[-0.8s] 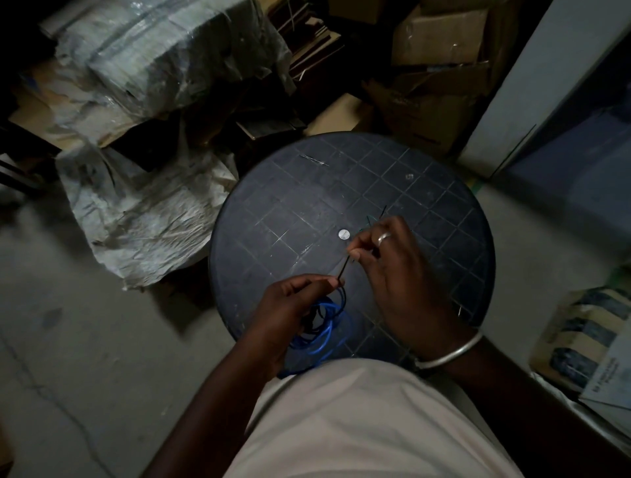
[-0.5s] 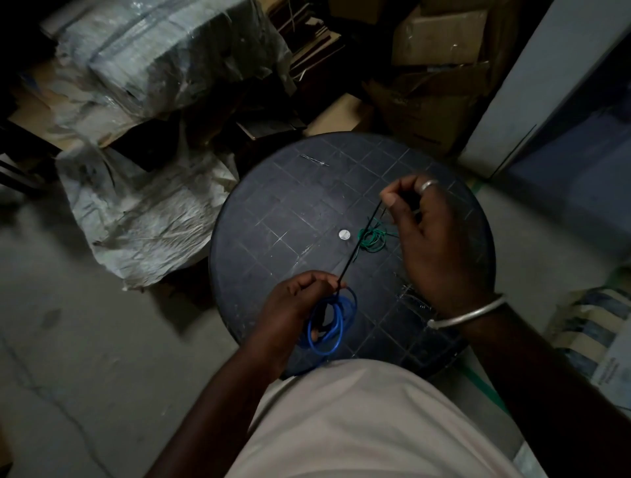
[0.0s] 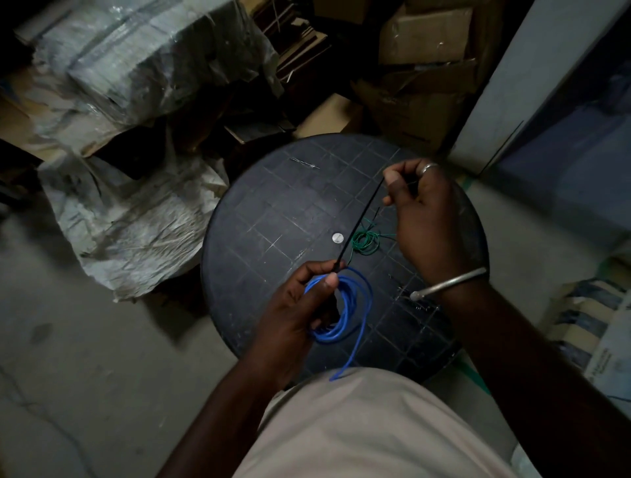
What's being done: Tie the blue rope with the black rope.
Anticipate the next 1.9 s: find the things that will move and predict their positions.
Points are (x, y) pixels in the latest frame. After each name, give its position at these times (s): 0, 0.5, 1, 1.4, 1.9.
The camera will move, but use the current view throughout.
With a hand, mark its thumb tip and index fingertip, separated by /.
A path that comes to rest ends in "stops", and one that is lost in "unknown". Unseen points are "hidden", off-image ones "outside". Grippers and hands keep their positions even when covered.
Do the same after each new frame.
coiled blue rope: (335, 307) (336, 256) (339, 247) (343, 251) (342, 258)
thin black rope tie: (353, 235) (327, 231) (331, 223) (336, 232) (335, 241)
left hand: (338, 283)/(346, 271) (329, 234)/(334, 236) (333, 227)/(336, 230) (339, 236)/(339, 239) (330, 248)/(333, 247)
right hand: (392, 172)/(388, 174) (344, 247)/(339, 243) (347, 239)/(346, 238) (351, 243)/(348, 241) (354, 253)/(351, 251)

